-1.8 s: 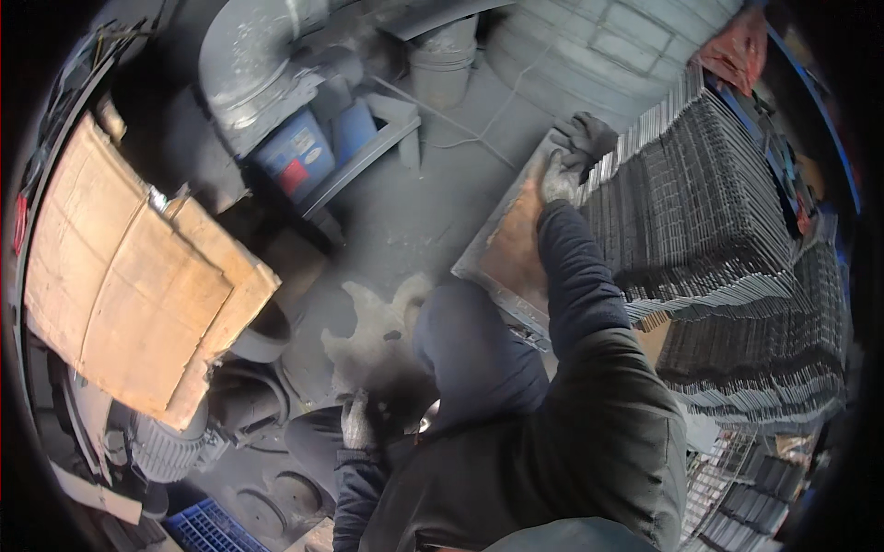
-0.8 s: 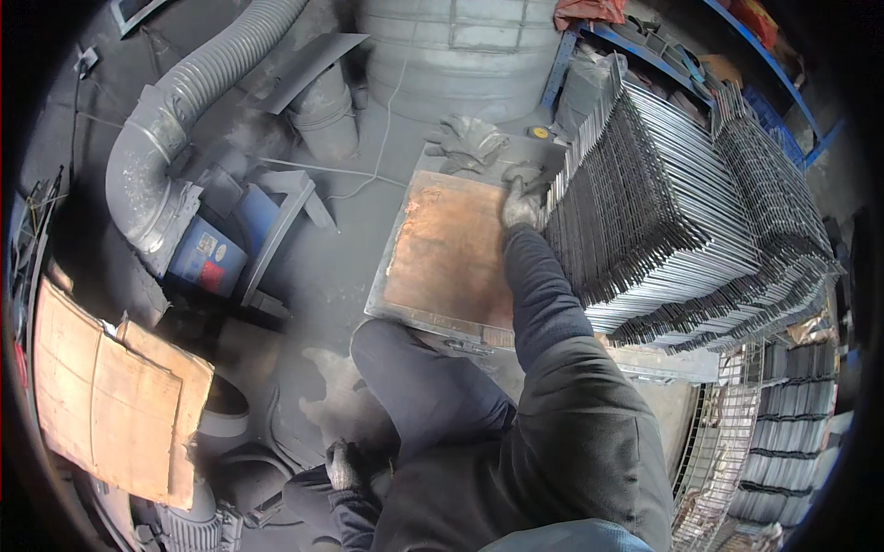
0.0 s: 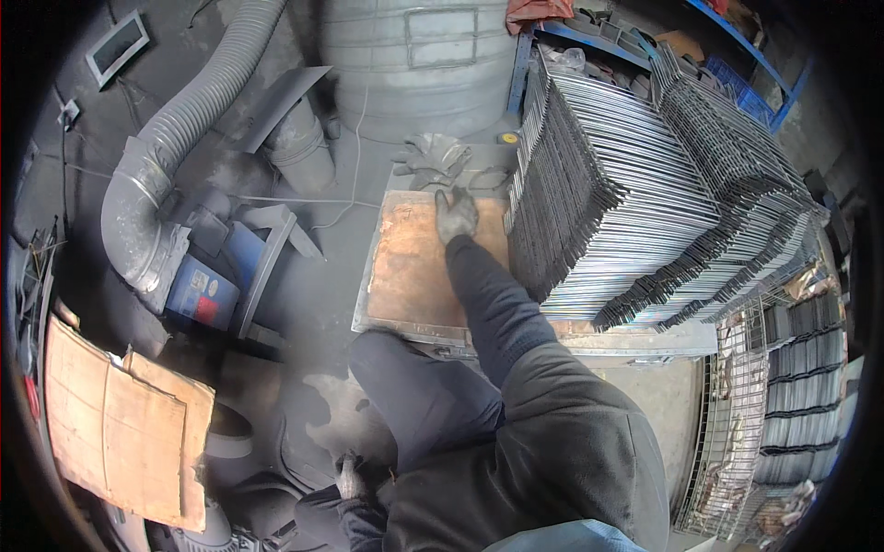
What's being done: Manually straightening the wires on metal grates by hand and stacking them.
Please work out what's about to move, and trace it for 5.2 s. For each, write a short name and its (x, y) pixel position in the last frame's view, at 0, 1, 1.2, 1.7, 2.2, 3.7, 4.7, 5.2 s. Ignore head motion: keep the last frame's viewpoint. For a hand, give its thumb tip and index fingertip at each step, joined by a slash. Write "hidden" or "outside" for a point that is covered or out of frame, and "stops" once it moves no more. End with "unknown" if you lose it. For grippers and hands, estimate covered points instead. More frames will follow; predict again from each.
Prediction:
metal wire grate: hidden outside outside outside outside (290, 510) (300, 463) (296, 474)
left hand: (346, 455)/(347, 452) outside outside outside outside (290, 546)/outside (280, 484)/(288, 487) (278, 492)/(287, 493)
right hand: (435, 196)/(456, 187) (355, 469)/(341, 459) (367, 470)/(351, 461) (373, 465)/(358, 455) (373, 463)/(358, 455) (292, 463)/(292, 463) (295, 419)/(296, 415) (290, 429)/(290, 424)

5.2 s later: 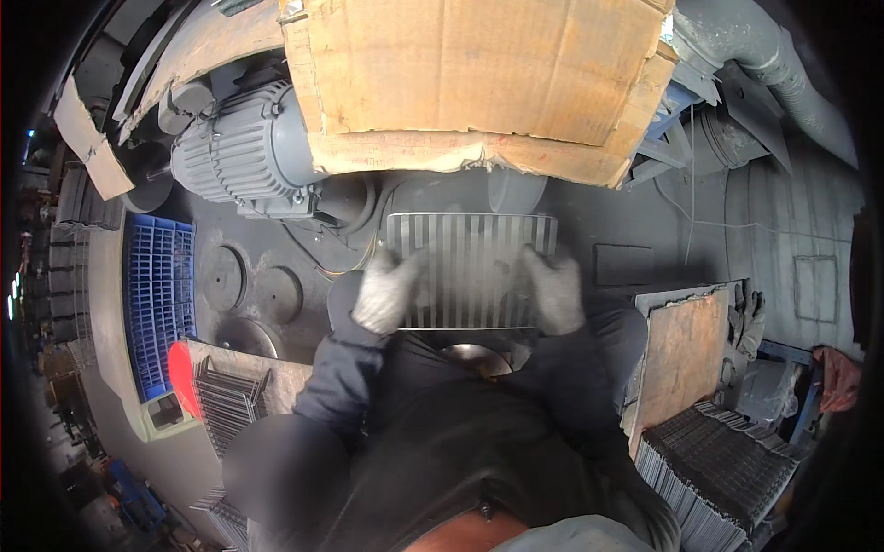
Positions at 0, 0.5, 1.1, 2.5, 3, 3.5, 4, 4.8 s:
metal wire grate: (470, 270) (466, 270) (512, 273) (529, 261) (543, 281) (510, 271) (489, 270) (558, 281)
left hand: (432, 251)/(429, 257) (429, 255)/(428, 259) (468, 251)/(472, 253) (462, 308)/(442, 275) (507, 259)/(495, 252) (485, 243)/(480, 246) (451, 249)/(445, 258) (511, 259)/(516, 261)
right hand: (534, 256)/(533, 248) (527, 251)/(527, 251) (573, 264)/(570, 246) (587, 311)/(593, 282) (594, 288)/(590, 264) (573, 267)/(576, 252) (546, 263)/(546, 253) (619, 275)/(614, 255)

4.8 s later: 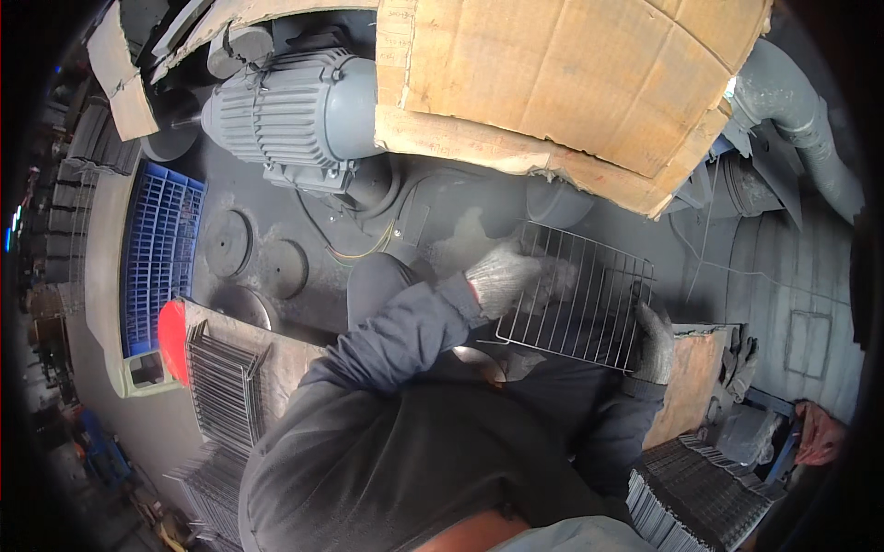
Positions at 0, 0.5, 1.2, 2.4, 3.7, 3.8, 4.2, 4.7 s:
metal wire grate: (576, 298) (561, 290) (447, 307) (496, 327) (636, 272) (672, 314) (689, 395) (622, 311)
left hand: (540, 269)/(543, 272) (521, 267)/(527, 268) (389, 316)/(385, 292) (439, 322)/(431, 315) (457, 264)/(447, 235) (463, 268)/(453, 248) (517, 322)/(513, 305) (583, 358)/(593, 329)
right hand: (636, 301)/(632, 281) (622, 296)/(620, 275) (516, 307)/(513, 282) (549, 327)/(554, 310) (660, 303)/(670, 299) (702, 350)/(714, 348) (714, 413)/(709, 402) (616, 336)/(600, 313)

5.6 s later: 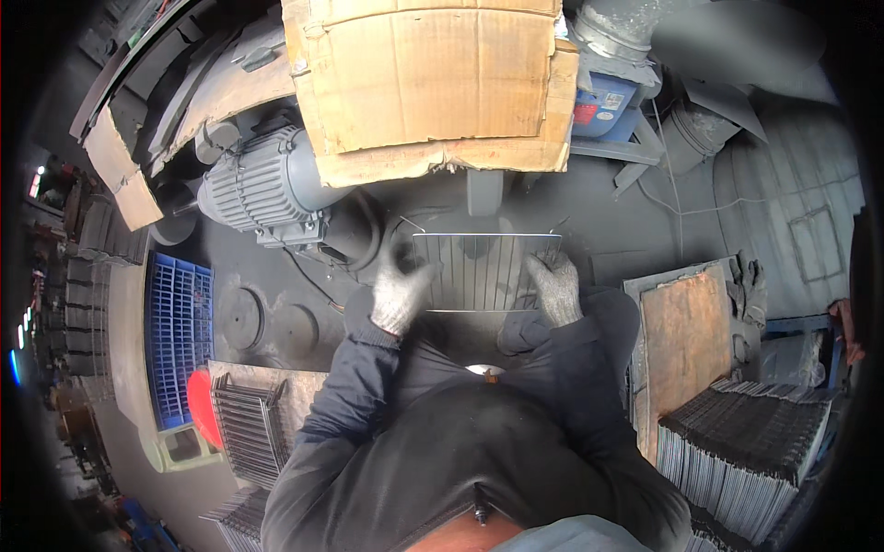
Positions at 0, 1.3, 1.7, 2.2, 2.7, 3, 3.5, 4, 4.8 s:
metal wire grate: (483, 272) (496, 267) (512, 272) (448, 274) (479, 270) (387, 301) (461, 317) (503, 312) (686, 327)
left hand: (435, 265)/(408, 237) (455, 253)/(451, 256) (481, 247)/(481, 251) (405, 257)/(416, 254) (430, 255)/(438, 257) (343, 301)/(341, 292) (409, 327)/(408, 315) (441, 345)/(426, 306) (448, 332)/(449, 313)
right hand: (525, 261)/(528, 263) (541, 242)/(538, 237) (572, 250)/(566, 240) (504, 245)/(501, 242) (530, 241)/(524, 233) (442, 270)/(436, 262) (510, 314)/(513, 300) (560, 304)/(570, 288) (659, 330)/(679, 334)

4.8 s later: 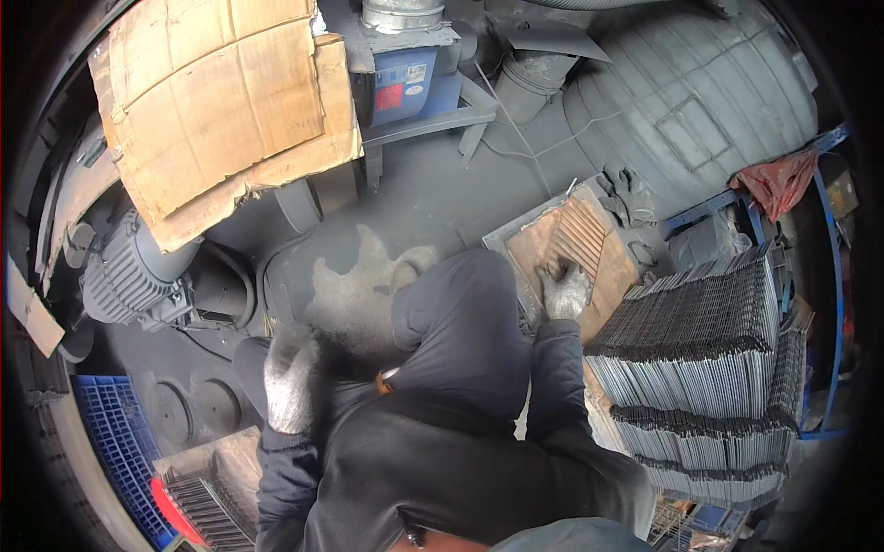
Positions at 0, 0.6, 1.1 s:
left hand: (313, 349)/(309, 332) (156, 518)/(139, 515) (182, 511)/(179, 514)
right hand: (543, 269)/(566, 265) (553, 266)/(572, 254) (566, 269)/(593, 263)

